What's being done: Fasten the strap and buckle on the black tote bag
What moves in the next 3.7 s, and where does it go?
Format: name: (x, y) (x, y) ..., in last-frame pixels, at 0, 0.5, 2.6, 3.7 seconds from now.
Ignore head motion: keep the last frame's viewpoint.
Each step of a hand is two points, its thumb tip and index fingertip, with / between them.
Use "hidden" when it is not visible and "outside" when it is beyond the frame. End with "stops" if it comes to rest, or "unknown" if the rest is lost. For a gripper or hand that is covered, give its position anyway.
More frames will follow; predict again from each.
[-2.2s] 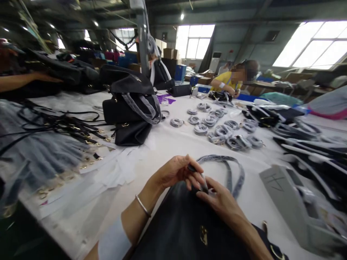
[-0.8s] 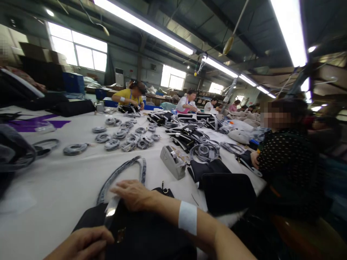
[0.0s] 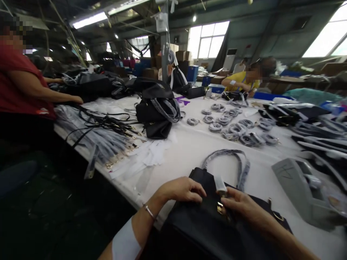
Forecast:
black tote bag: (217, 227) (224, 237) (217, 211) (218, 230)
closure strap with white wrap and gold buckle: (221, 195) (222, 208) (219, 203) (216, 204)
left hand: (201, 203)/(208, 200) (214, 197)/(226, 197) (172, 163)/(175, 161) (155, 154)/(158, 155)
right hand: (220, 196)/(217, 194) (224, 212)/(221, 225) (215, 209)/(225, 215) (288, 218)/(284, 217)

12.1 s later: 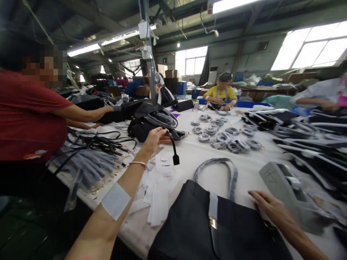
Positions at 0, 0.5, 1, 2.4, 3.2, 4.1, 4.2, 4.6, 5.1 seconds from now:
black tote bag: (217, 231) (217, 231) (217, 231) (217, 231) outside stops
thin black strap with leather tag: (173, 144) (253, 181) (256, 208) (238, 203) (233, 214) (233, 207) (233, 209) (231, 207) (232, 206)
left hand: (168, 131)/(167, 132) (255, 169)/(251, 166) (232, 190)/(232, 189) (217, 192)/(219, 195) (231, 219)/(226, 216) (228, 218)/(227, 211) (229, 218)/(228, 212) (230, 215)/(225, 210) (228, 215)/(225, 210)
right hand: (252, 191)/(249, 194) (254, 167)/(240, 168) (246, 198)/(252, 204) (241, 203)/(241, 203) (237, 219)/(237, 222) (236, 206)/(238, 207) (236, 207)/(238, 208) (235, 209)/(237, 207) (234, 204)/(238, 205)

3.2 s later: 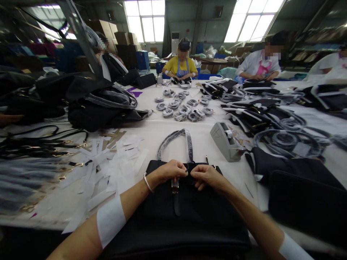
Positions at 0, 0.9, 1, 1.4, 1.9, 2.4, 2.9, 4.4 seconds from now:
right hand: (191, 174)/(192, 175) (191, 165)/(194, 164) (191, 165)/(193, 165) (190, 167)/(193, 165) (190, 164)/(193, 163) (190, 163)/(194, 162) (188, 165)/(192, 162) (192, 170)/(194, 175)

